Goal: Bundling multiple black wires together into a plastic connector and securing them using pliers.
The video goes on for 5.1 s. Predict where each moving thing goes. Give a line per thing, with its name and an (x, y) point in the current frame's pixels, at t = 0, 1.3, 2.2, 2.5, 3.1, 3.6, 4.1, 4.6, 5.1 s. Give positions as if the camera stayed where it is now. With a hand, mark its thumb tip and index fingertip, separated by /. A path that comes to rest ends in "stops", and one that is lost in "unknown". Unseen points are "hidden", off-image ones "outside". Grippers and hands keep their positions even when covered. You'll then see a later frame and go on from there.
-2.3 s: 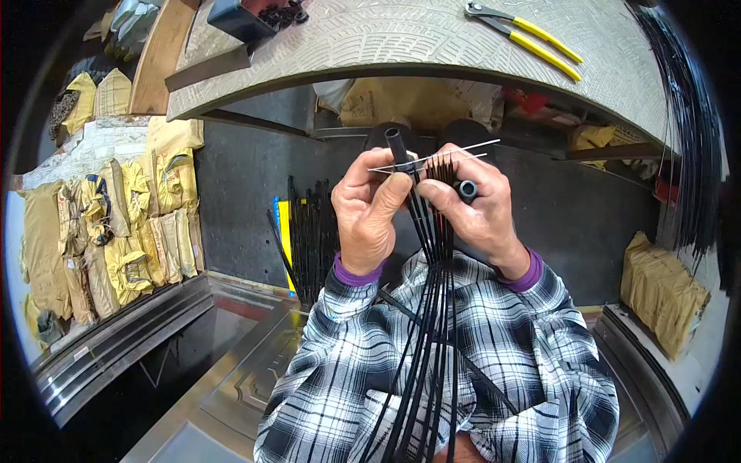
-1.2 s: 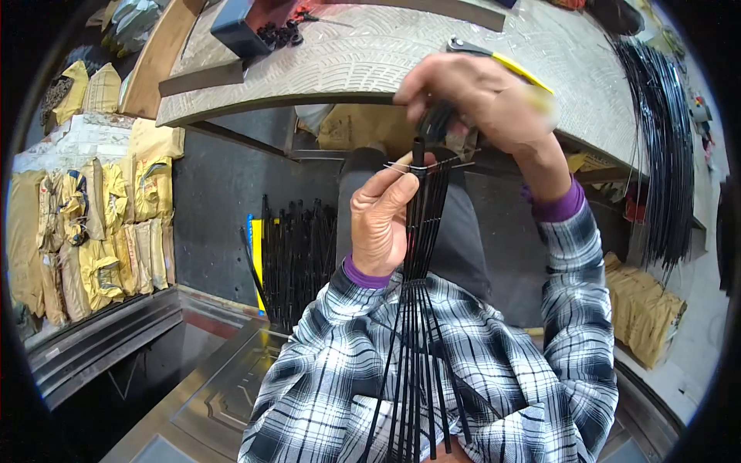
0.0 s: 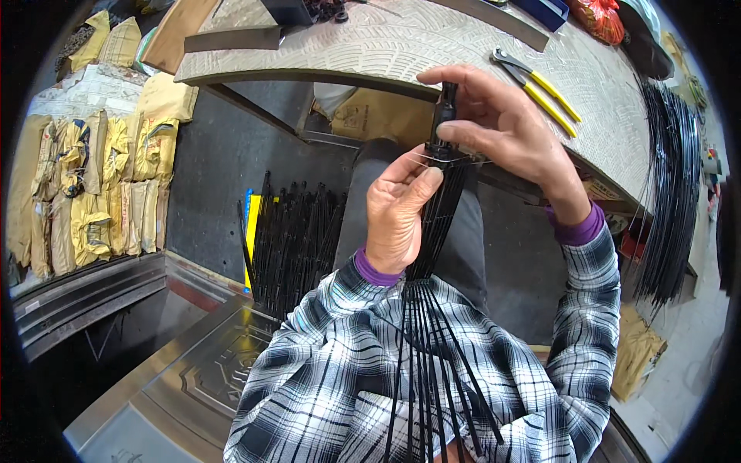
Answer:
bundle of black wire ribs: (419, 284) (428, 290) (426, 291) (426, 294) (429, 295) (431, 300) (431, 304) stops
black plastic tubular connector: (446, 113) (407, 123) (378, 124) (376, 125) (373, 129) (381, 132) (389, 140) (388, 144) (392, 152)
left hand: (436, 174)/(434, 145) (408, 171)/(411, 147) (378, 170)/(399, 146) (375, 175)/(395, 147) (371, 180)/(393, 152) (378, 185)/(402, 155) (386, 197)/(409, 166) (381, 202)/(406, 168) (383, 214)/(410, 179)
right hand: (444, 135)/(425, 82) (424, 174)/(470, 130) (414, 178)/(404, 182) (406, 186)/(403, 179) (399, 198)/(408, 188) (406, 194)/(406, 185) (406, 210)/(418, 200) (406, 216)/(415, 203) (408, 221)/(412, 206)

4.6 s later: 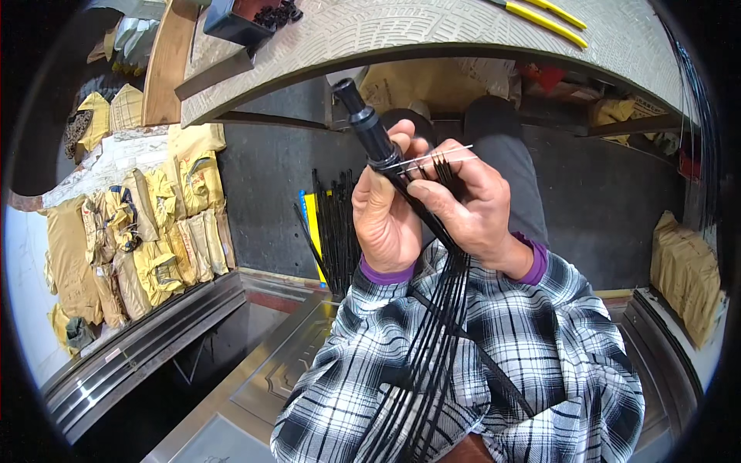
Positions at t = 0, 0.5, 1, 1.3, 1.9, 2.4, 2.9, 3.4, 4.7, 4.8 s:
bundle of black wire ribs: (454, 284) (453, 280) (448, 193) (355, 133) (292, 174) (302, 183) (305, 190) (305, 193) (305, 201) (307, 212)
black plastic tubular connector: (365, 122) (371, 129) (408, 88) (368, 88) (283, 141) (292, 148) (295, 155) (295, 160) (297, 181) (300, 198)
left hand: (375, 183)/(395, 139) (379, 194)/(403, 149) (351, 193)/(399, 118) (385, 138)/(359, 104) (314, 168)/(303, 154) (330, 177)/(318, 148) (327, 174)/(318, 154) (328, 178)/(319, 162) (313, 209)/(335, 166) (313, 224)/(344, 177)
right hand: (412, 188)/(418, 171) (415, 193)/(416, 175) (427, 161)/(420, 143) (394, 143)/(403, 127) (350, 170)/(357, 158) (347, 169)/(355, 156) (356, 183)/(366, 167) (361, 188)/(361, 173) (363, 196)/(368, 183) (365, 204)/(373, 178)

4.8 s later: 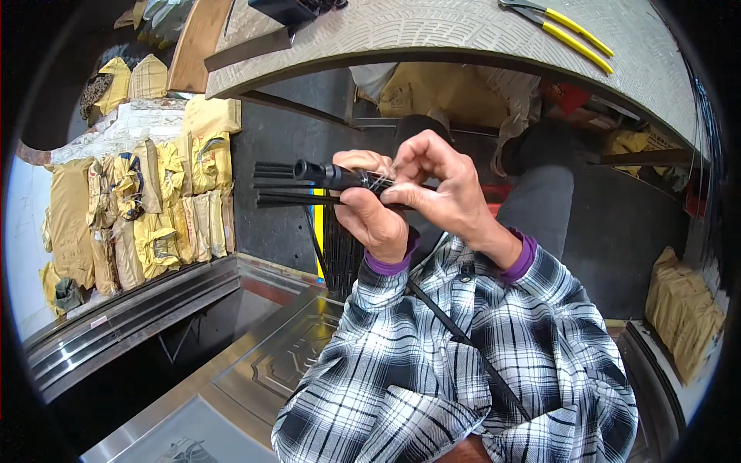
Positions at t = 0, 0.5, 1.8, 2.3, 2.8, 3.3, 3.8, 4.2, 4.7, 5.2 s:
bundle of black wire ribs: (330, 191) (337, 196) (417, 142) (434, 169) (438, 172) (442, 245) (443, 253) (448, 246) (434, 211) (401, 201)
black plastic tubular connector: (328, 175) (337, 179) (436, 144) (452, 163) (455, 164) (476, 234) (475, 241) (480, 230) (456, 192) (414, 179)
yellow-handled pliers: (552, 23) (552, 23) (540, 13) (540, 123) (530, 167) (543, 248) (545, 259) (548, 248) (528, 185) (504, 163)
left hand: (340, 201)/(374, 162) (357, 207)/(385, 168) (465, 159)/(452, 143) (468, 171)/(450, 160) (470, 178)/(453, 163) (488, 268)/(512, 188) (483, 288)/(510, 220) (491, 275)/(514, 214) (500, 234)/(490, 169) (471, 226)/(434, 121)
right hand: (388, 193)/(400, 168) (390, 203)/(406, 184) (553, 26)/(566, 17) (563, 118)/(536, 93) (539, 136)/(531, 129) (569, 269)/(546, 245) (568, 296)/(538, 242) (578, 287)/(541, 228) (572, 200)/(549, 168) (489, 206)/(492, 202)

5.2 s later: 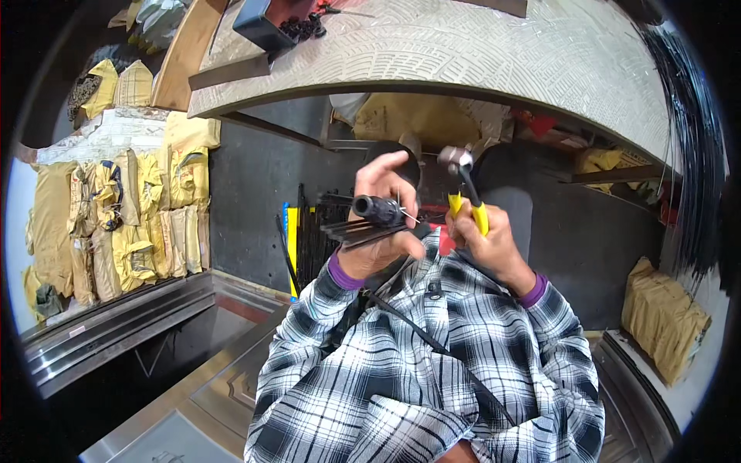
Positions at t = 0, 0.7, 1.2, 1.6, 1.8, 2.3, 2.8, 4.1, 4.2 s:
bundle of black wire ribs: (365, 229) (338, 218) (343, 215) (326, 249) (328, 240) (338, 231) (342, 205) (323, 162) (321, 161)
black plastic tubular connector: (377, 210) (336, 198) (343, 195) (367, 236) (363, 222) (372, 210) (381, 181) (355, 141) (354, 141)
yellow-handled pliers: (465, 191) (442, 182) (443, 192) (469, 248) (456, 227) (458, 213) (457, 202) (440, 177) (438, 179)
left hand: (429, 252)/(398, 154) (397, 208)/(357, 144) (394, 203)/(358, 146) (409, 278)/(429, 211) (418, 263)/(421, 201) (419, 245)/(420, 189) (374, 207)/(412, 170) (353, 180)/(392, 155) (352, 179)/(393, 155)
right hand: (451, 231)/(454, 227) (449, 185)/(427, 158) (452, 203)/(440, 176) (505, 281)/(463, 247) (492, 270)/(472, 207) (501, 234)/(483, 198) (492, 219)/(473, 195) (462, 206)/(451, 179) (459, 209)/(448, 183)

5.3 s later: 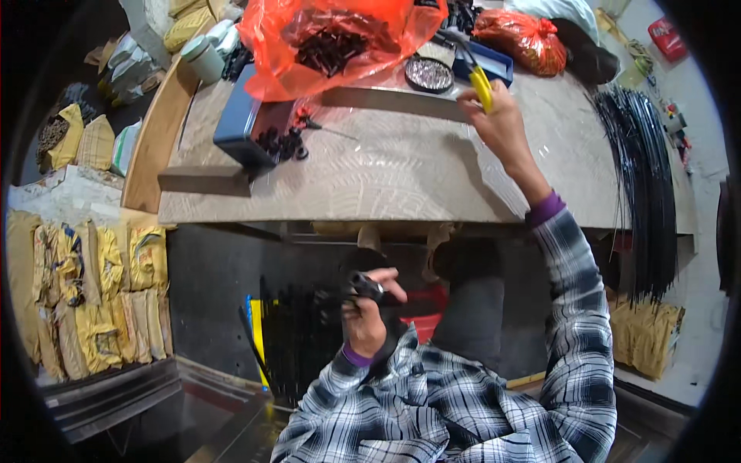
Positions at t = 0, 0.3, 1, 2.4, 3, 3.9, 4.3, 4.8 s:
bundle of black wire ribs: (342, 297) (368, 295) (345, 284) (374, 385) (339, 360) (351, 369) (340, 366) (354, 385)
black plastic tubular connector: (366, 286) (384, 284) (365, 275) (407, 361) (368, 334) (375, 341) (364, 340) (387, 360)
yellow-handled pliers: (472, 67) (421, 58) (461, 67) (505, 315) (449, 317) (458, 325) (437, 331) (466, 353)
left hand: (361, 295)/(390, 272) (382, 294)/(402, 269) (353, 283)/(387, 260) (414, 386)/(424, 347) (377, 360)/(391, 311) (390, 369)/(401, 318) (372, 371)/(394, 315) (393, 391)/(412, 341)
right hand: (464, 107)/(468, 102) (430, 78)/(437, 72) (446, 111)/(450, 103) (424, 367)/(429, 355) (438, 332)/(438, 327) (492, 313)/(475, 290) (474, 331)/(454, 322) (501, 361)/(483, 352)

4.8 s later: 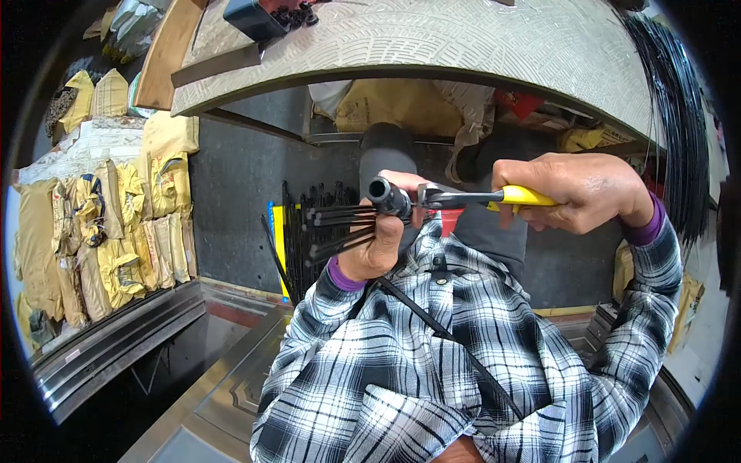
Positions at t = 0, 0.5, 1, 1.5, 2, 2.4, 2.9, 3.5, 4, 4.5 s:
bundle of black wire ribs: (347, 228) (336, 194) (535, 148) (438, 175) (409, 159) (387, 154) (528, 101) (535, 96) (509, 97) (500, 136)
black plastic tubular connector: (389, 197) (360, 161) hidden hidden hidden hidden hidden hidden hidden hidden
yellow-handled pliers: (486, 198) (496, 33) (505, 27) stops
small black plastic ring connector: (311, 20) (311, 20) (311, 20) (311, 20) (311, 20) (315, 19) (531, 65) (556, 77) (521, 73) (505, 76)
left hand: (393, 228)/(422, 186) (345, 182)/(377, 141) (394, 135)/(416, 127) (446, 178)/(431, 144) (401, 160)/(401, 146) (396, 156)/(398, 139) (535, 114)/(527, 84) (553, 104)/(543, 85) (523, 102)/(510, 73) (506, 103)/(493, 74)
right hand: (530, 225)/(508, 206) (509, 63)/(509, 39) (549, 144)/(537, 117) (420, 197)/(411, 174) (399, 87)/(395, 82) (322, 24)/(328, 8) (544, 81)/(546, 60) (566, 90)/(568, 76) (522, 98)/(530, 65) (530, 91)/(520, 66)

